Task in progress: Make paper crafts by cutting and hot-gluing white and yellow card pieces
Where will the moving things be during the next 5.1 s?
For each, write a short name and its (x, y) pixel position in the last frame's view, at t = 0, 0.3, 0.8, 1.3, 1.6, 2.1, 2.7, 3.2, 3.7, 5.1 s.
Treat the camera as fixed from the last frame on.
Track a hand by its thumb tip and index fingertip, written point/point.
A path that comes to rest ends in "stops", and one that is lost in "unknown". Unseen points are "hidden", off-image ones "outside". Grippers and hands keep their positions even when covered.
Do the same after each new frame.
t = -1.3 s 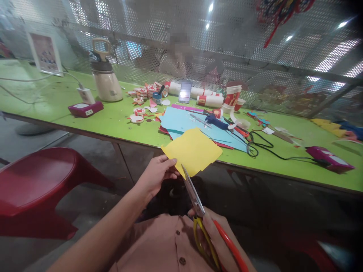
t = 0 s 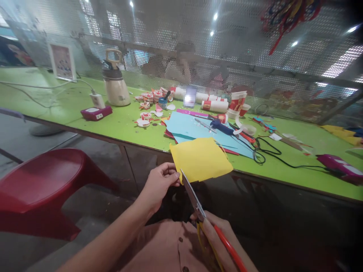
scissors with red and yellow handles: (201, 216) (201, 213) (200, 207) stops
left hand: (184, 174)/(183, 169) (181, 174)/(182, 169) (176, 174)/(181, 165) (177, 172)/(182, 161) (177, 172)/(182, 161) (178, 171)/(183, 163) (176, 163)/(172, 164) stops
right hand: (201, 216)/(191, 223) (200, 213)/(189, 217) (199, 210)/(191, 215) (199, 208)/(190, 214) (199, 210)/(190, 214) (199, 210)/(190, 213) (200, 214)/(191, 213) (201, 211)/(192, 214) (200, 211)/(192, 211) (197, 213)/(190, 214)

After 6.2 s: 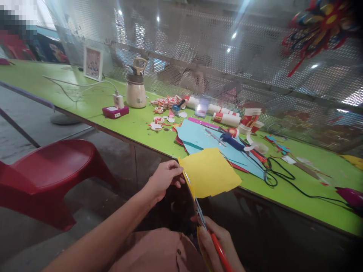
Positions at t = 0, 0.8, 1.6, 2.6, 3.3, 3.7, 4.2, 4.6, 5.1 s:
scissors with red and yellow handles: (202, 221) (203, 221) (205, 220) (204, 216) (205, 215) (205, 216) (205, 215) (210, 203) (210, 182)
yellow card sheet: (209, 172) (213, 177) (214, 177) (217, 179) (219, 182) (220, 182) (218, 182) (218, 173) (213, 157)
left hand: (186, 169)/(182, 173) (186, 168)/(182, 173) (188, 172)/(185, 175) (191, 176)/(186, 179) (194, 176)/(189, 180) (191, 172)/(188, 177) (189, 172)/(187, 176) (193, 162)/(190, 166) (195, 148)/(190, 152)
right hand: (199, 226)/(192, 225) (200, 226)/(191, 224) (200, 226)/(193, 224) (201, 217)/(192, 220) (202, 218)/(193, 220) (201, 219)/(193, 220) (202, 219)/(193, 220) (206, 207)/(199, 212) (204, 184)/(202, 196)

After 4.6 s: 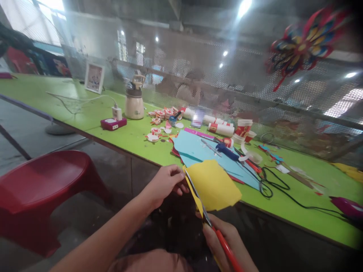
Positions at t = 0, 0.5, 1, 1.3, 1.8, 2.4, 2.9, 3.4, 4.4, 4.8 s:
scissors with red and yellow handles: (206, 218) (206, 196) (205, 174) (206, 173) (206, 175) (209, 171) (230, 201) (236, 206) (231, 232) (229, 269)
yellow card sheet: (214, 185) (209, 169) (204, 157) (206, 157) (206, 157) (203, 159) stops
narrow yellow card strip: hidden hidden hidden hidden (194, 162) (188, 158) (196, 180) (202, 188) (195, 183) (198, 189)
left hand: (189, 174)/(186, 179) (190, 160)/(186, 164) (192, 146)/(188, 150) (194, 146)/(189, 150) (194, 145)/(189, 149) (186, 143)/(181, 146) (190, 158)/(185, 162) (198, 172)/(191, 175) (202, 191)/(196, 199) (205, 201)/(198, 209)
right hand: (202, 223)/(195, 229) (200, 198)/(198, 211) (205, 176)/(201, 189) (204, 174)/(198, 182) (202, 177)/(197, 184) (214, 167)/(201, 178) (221, 202)/(212, 193) (217, 204)/(214, 190) (228, 243)/(211, 219) outside/(209, 257)

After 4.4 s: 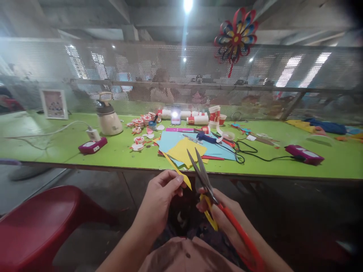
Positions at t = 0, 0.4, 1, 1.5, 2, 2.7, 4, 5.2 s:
scissors with red and yellow handles: (212, 196) (214, 220) (217, 223) (216, 224) (215, 226) (214, 227) (213, 225) (214, 211)
narrow yellow card strip: (178, 172) (180, 176) (186, 177) (183, 176) (183, 176) (183, 179) (182, 177) (173, 174)
left hand: (184, 176)/(182, 183) (186, 182)/(184, 190) (194, 185)/(191, 193) (192, 185)/(190, 193) (192, 186)/(188, 194) (189, 188)/(186, 194) (188, 185)/(185, 192) (179, 179)/(178, 187)
right hand: (209, 203)/(199, 194) (225, 239)/(202, 220) (226, 247)/(202, 222) (223, 243)/(200, 221) (222, 241)/(200, 225) (220, 247)/(199, 223) (219, 243)/(200, 226) (221, 217)/(201, 210)

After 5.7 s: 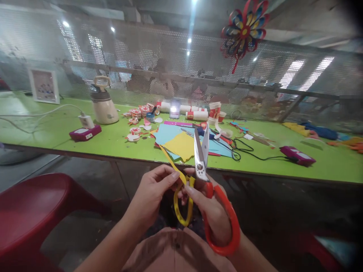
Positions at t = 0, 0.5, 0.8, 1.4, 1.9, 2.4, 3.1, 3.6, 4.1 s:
scissors with red and yellow handles: (202, 178) (208, 179) (210, 179) (218, 180) (220, 179) (218, 181) (214, 181) (206, 206) (218, 184)
narrow yellow card strip: (174, 165) (176, 173) (169, 174) (169, 186) (169, 221) (169, 223) (161, 206) (164, 171) (177, 176)
left hand: (181, 174)/(181, 181) (187, 180)/(188, 184) (188, 183)/(189, 186) (189, 188)/(197, 188) (183, 199)/(199, 193) (181, 203)/(197, 197) (182, 201)/(193, 196) (181, 178)/(182, 184) (195, 186)/(194, 191)
right hand: (189, 185)/(188, 171) (190, 186)/(192, 169) (192, 188)/(195, 170) (200, 187)/(200, 172) (203, 189)/(203, 165) (201, 195)/(201, 174) (198, 195)/(196, 174) (201, 214)/(192, 195) (198, 190)/(201, 174)

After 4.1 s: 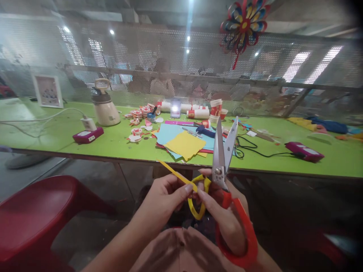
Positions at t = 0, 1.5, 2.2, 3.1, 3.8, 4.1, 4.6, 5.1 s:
scissors with red and yellow handles: (220, 184) (211, 218) (210, 217) (209, 220) (208, 216) stops
narrow yellow card strip: (179, 176) (180, 173) (180, 173) (177, 174) (175, 169) stops
left hand: (197, 186)/(196, 191) (193, 182)/(190, 184) (191, 183)/(189, 183) (188, 186)/(187, 187) (186, 176)/(185, 178) stops
right hand: (200, 190)/(202, 173) (215, 242)/(196, 211) (214, 237)/(197, 213) (212, 239)/(196, 220) (213, 234)/(194, 211) (212, 233)/(195, 209) (210, 235)/(194, 210) (210, 235)/(194, 214)

